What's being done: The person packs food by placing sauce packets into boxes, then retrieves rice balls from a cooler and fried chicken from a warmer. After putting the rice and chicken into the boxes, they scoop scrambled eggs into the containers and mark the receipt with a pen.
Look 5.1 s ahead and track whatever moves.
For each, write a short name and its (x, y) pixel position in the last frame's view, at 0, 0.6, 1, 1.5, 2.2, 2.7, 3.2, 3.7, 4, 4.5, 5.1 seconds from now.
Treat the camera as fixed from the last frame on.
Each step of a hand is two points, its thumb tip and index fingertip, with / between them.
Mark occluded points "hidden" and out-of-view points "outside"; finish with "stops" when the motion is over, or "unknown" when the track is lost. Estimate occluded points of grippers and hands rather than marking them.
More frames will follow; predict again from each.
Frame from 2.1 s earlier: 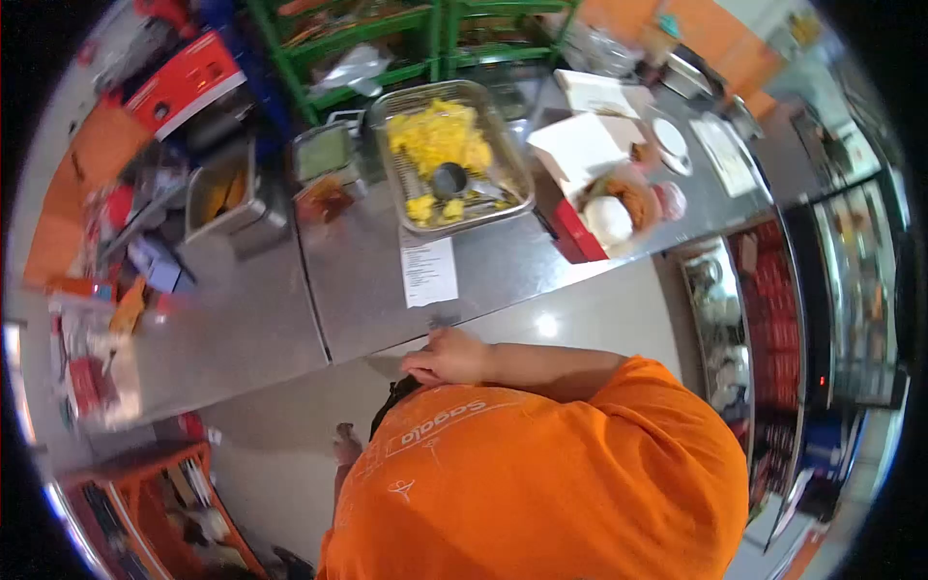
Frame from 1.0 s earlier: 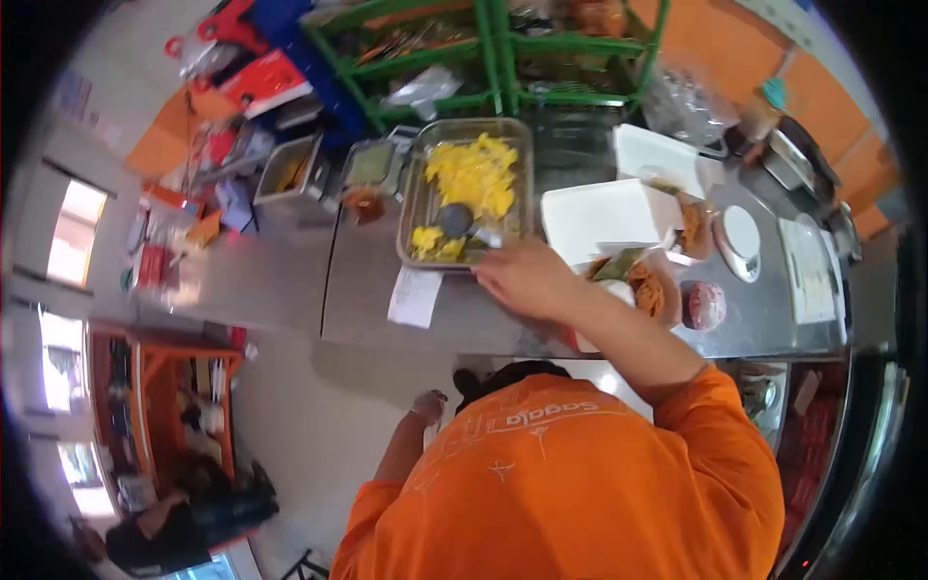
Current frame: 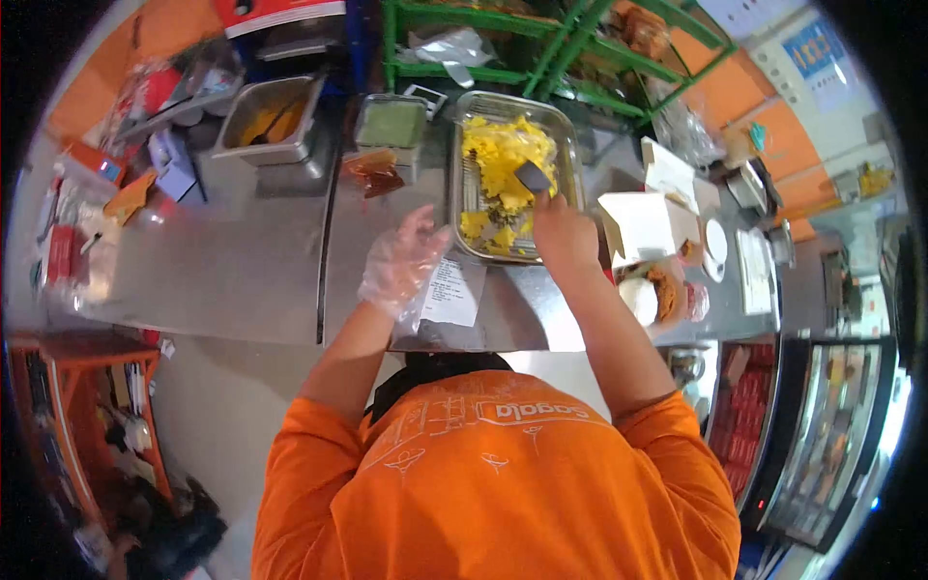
dark gray serving scoop: (532, 178) (506, 152) (507, 169) (527, 175) (499, 138) (486, 128) (503, 187) (516, 201) (518, 197) (513, 207) (560, 205)
portion of scrambled eggs: hidden hidden hidden hidden hidden hidden hidden hidden hidden (494, 208) (544, 200)
left hand: (440, 240)/(431, 220) (467, 237)/(462, 220) (467, 237)/(461, 222) (471, 239)/(462, 218) (467, 239)/(458, 220) (465, 238)/(459, 218) (467, 239)/(459, 220) (479, 239)/(467, 216) (481, 243)/(468, 218) (491, 230)/(482, 206) (443, 239)/(431, 206)
right hand: (545, 216)/(547, 205) (530, 189)/(530, 182) (544, 202)/(534, 186) (549, 213)/(549, 198) (524, 175)/(522, 166) (505, 166)/(508, 157) (536, 216)/(526, 203) (554, 231)/(543, 217) (546, 233)/(538, 223) (536, 225)/(533, 236) (588, 238)/(588, 250)

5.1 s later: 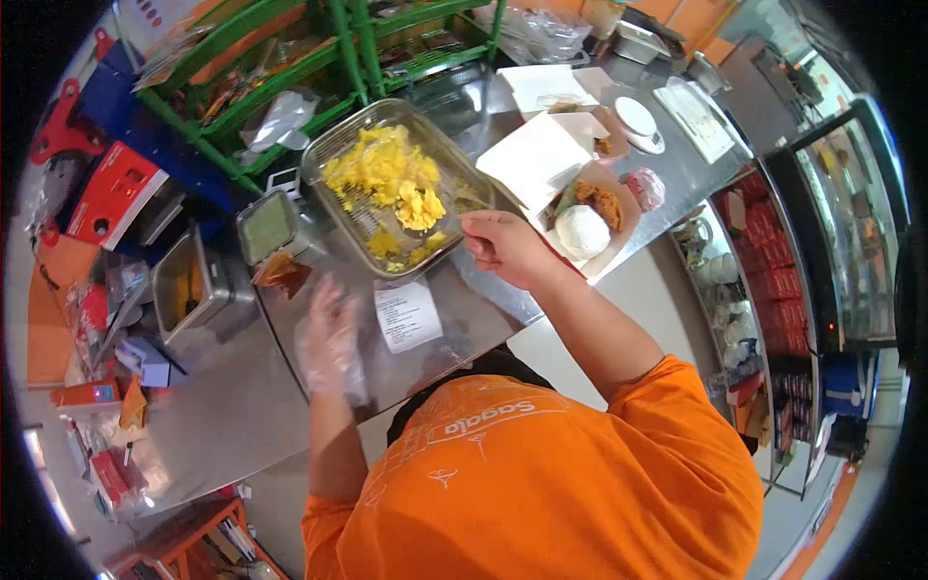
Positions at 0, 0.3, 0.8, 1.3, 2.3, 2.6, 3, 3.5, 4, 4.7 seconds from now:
dark gray serving scoop: (422, 212) (594, 213) (585, 228) (415, 203) (392, 186) (365, 179) (370, 198) (373, 194) (390, 248) (409, 237)
portion of scrambled eggs: (419, 207) (591, 207) (556, 242) (556, 242) hidden hidden hidden hidden hidden hidden
left hand: (354, 303)/(329, 282) (341, 357)/(327, 341) (350, 358)/(343, 350) (360, 283)/(342, 263) (370, 271)/(344, 239) (370, 273)/(348, 241) (370, 273)/(347, 242) (373, 274)/(357, 246) (378, 278)/(351, 245) (382, 280)/(353, 243)
right hand: (470, 221)/(475, 233) (623, 238)/(613, 236) (612, 268)/(606, 251) (448, 236)/(446, 226) (420, 214)/(415, 202) (405, 208)/(396, 195) (408, 211)/(403, 201) (409, 219)/(402, 208) (438, 253)/(413, 245) (459, 232)/(440, 228)

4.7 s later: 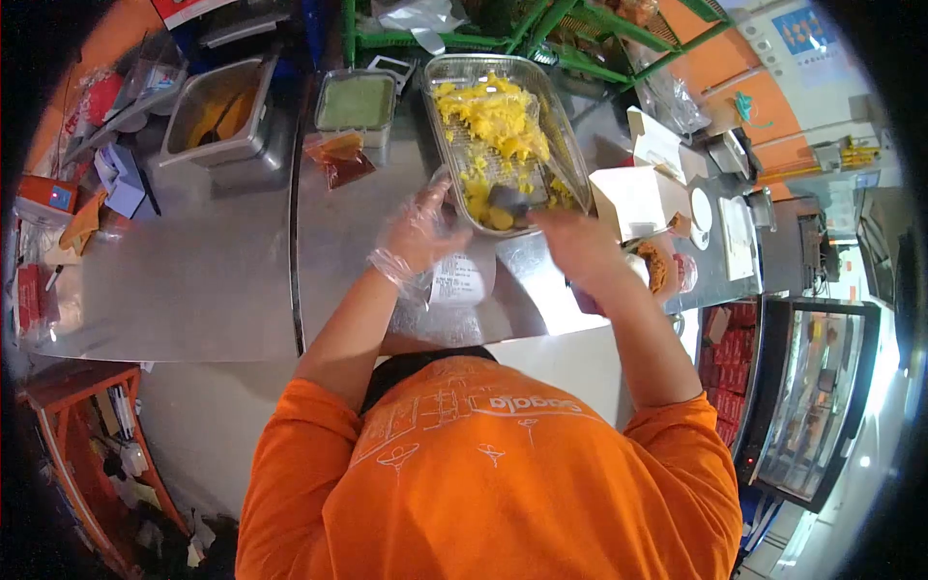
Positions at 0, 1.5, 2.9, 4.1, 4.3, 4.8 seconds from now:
dark gray serving scoop: (508, 200) (495, 192) (527, 200) (504, 189) stops
left hand: (459, 225)/(454, 172) (477, 245)/(464, 176) (475, 233)/(460, 189) (415, 258)/(403, 208) (353, 300)/(340, 267) (431, 317)/(425, 297)
right hand: (561, 224)/(541, 209) (544, 228)/(525, 211) (545, 222)/(544, 221) (612, 248)/(619, 228) (699, 286)/(701, 282) (679, 290)/(677, 284)

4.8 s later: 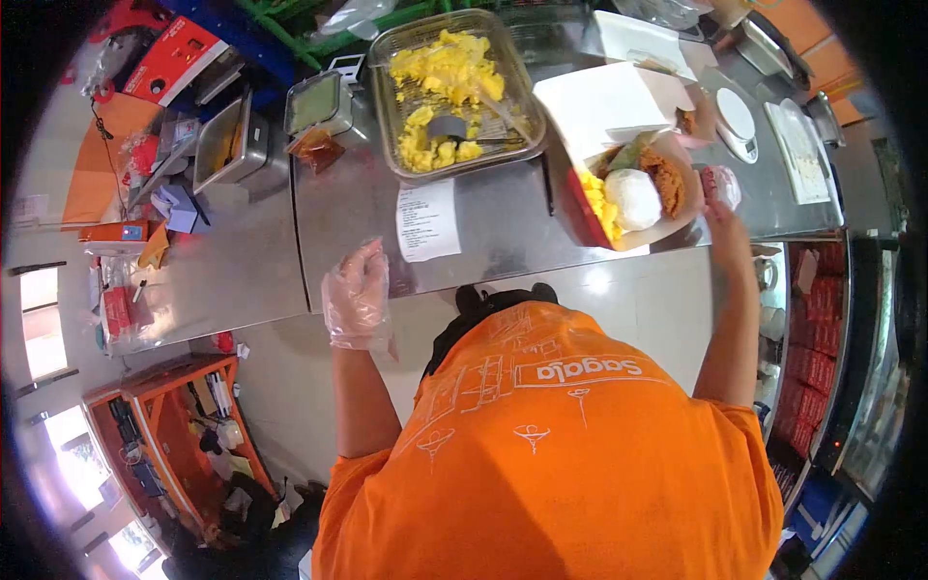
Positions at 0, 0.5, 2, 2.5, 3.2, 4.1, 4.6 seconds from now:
red and white takeaway meal box: (624, 168) (646, 181) (475, 247) (299, 260) (283, 243) stops
black pen: (548, 186) (548, 186) (548, 186) (548, 186) (548, 186) (548, 186) (543, 218)
portion of scrambled eggs: (599, 204) (591, 205) (422, 298) (286, 301) (266, 283) stops
left hand: (379, 261)/(372, 244) (520, 263)/(508, 245) (416, 351)/(398, 336) (275, 325)/(270, 323) (269, 305)/(251, 293) (401, 341)/(382, 330) (394, 265)/(383, 256)
right hand: (707, 207)/(708, 202) (703, 213)/(692, 205) (595, 266)/(576, 222) (358, 252)/(363, 243) (665, 63)/(665, 43) (651, 118)/(627, 101) (495, 225)/(510, 204)

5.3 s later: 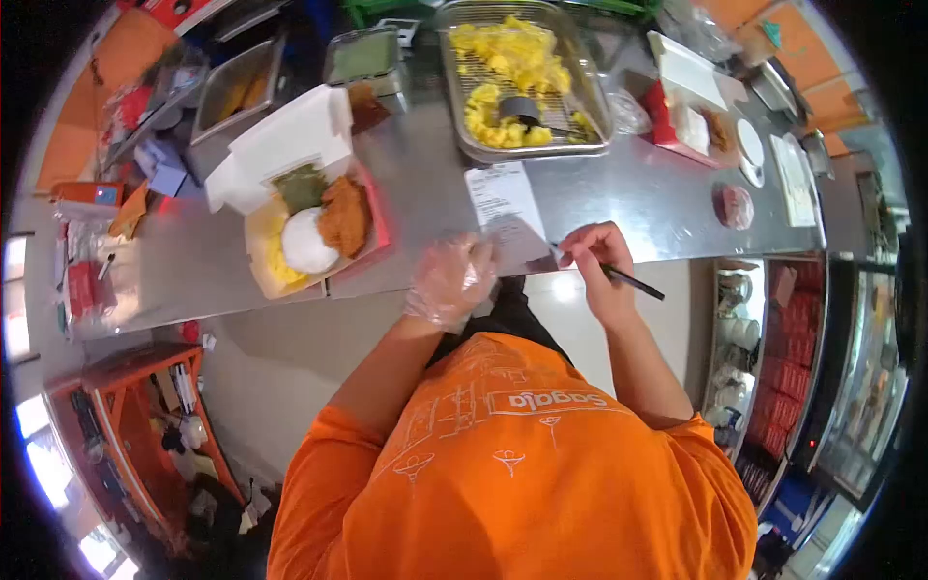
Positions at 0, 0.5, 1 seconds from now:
black pen: (612, 271) (556, 256) (586, 267)
right hand: (571, 242)/(576, 239) (540, 229)/(533, 234) (565, 234)/(565, 231)

